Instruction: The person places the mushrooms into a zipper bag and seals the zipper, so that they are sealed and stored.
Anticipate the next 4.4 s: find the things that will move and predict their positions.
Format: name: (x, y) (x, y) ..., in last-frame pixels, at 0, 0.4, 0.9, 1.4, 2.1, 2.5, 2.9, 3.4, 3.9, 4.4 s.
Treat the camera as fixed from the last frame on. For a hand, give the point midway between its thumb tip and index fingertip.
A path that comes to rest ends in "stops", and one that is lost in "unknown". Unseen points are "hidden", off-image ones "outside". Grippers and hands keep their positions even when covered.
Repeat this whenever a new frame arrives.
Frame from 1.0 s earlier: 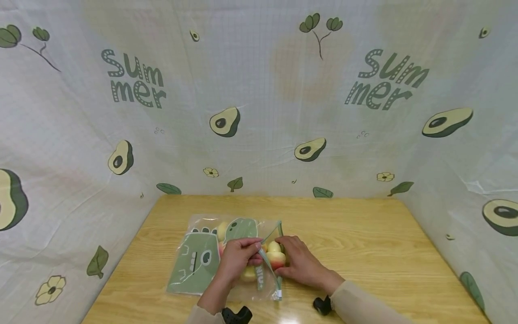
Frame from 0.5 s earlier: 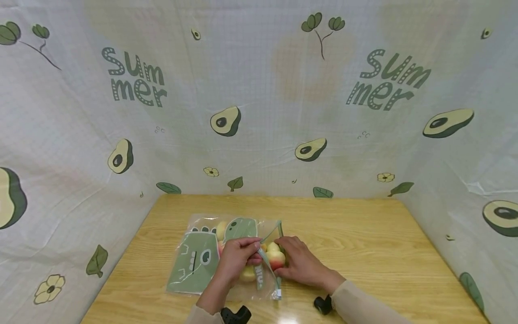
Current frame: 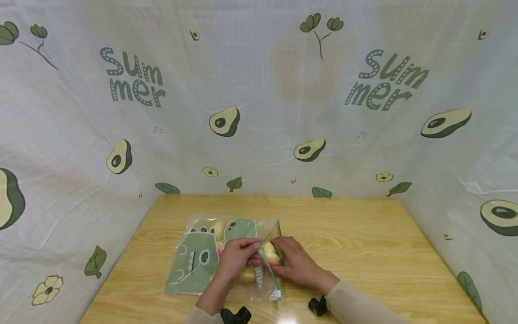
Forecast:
right hand: (271, 258) (270, 258) (269, 256) (270, 255) (281, 232) (278, 228) (276, 228) (272, 227) (272, 225) (276, 222)

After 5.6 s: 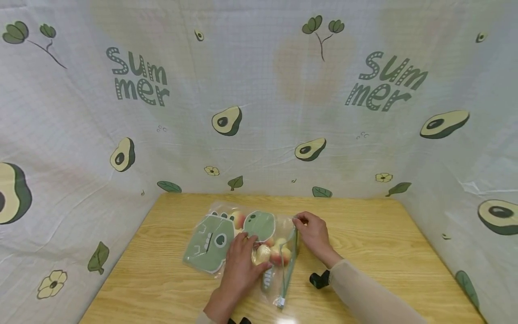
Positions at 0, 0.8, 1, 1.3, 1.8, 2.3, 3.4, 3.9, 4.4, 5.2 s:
clear zipper bag with green dinosaur print: (244, 248) (261, 238) (262, 237) (264, 237) (263, 237) (263, 237) (266, 229) stops
left hand: (264, 254) (255, 243) (254, 243) (247, 248) (242, 290) (253, 299) (232, 273) (223, 276) (230, 288) (229, 279)
right hand: (296, 222) (316, 236) (318, 239) (318, 243) (318, 244) (318, 243) (321, 257) (313, 266) (310, 271) (314, 270)

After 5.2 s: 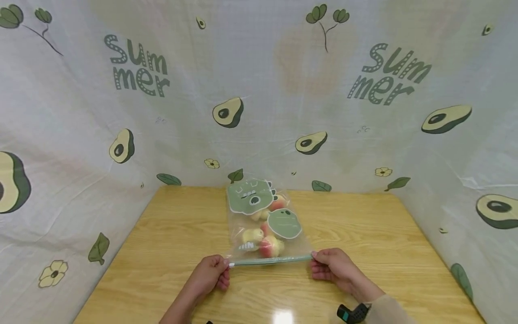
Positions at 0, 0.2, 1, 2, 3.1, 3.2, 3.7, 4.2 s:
right hand: (313, 263) (313, 260) (275, 273) (233, 270) (234, 269) (234, 269) (237, 266) (243, 265)

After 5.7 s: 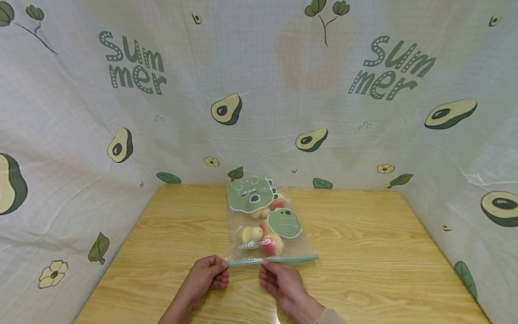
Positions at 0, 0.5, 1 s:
right hand: (263, 268) (281, 266) unknown

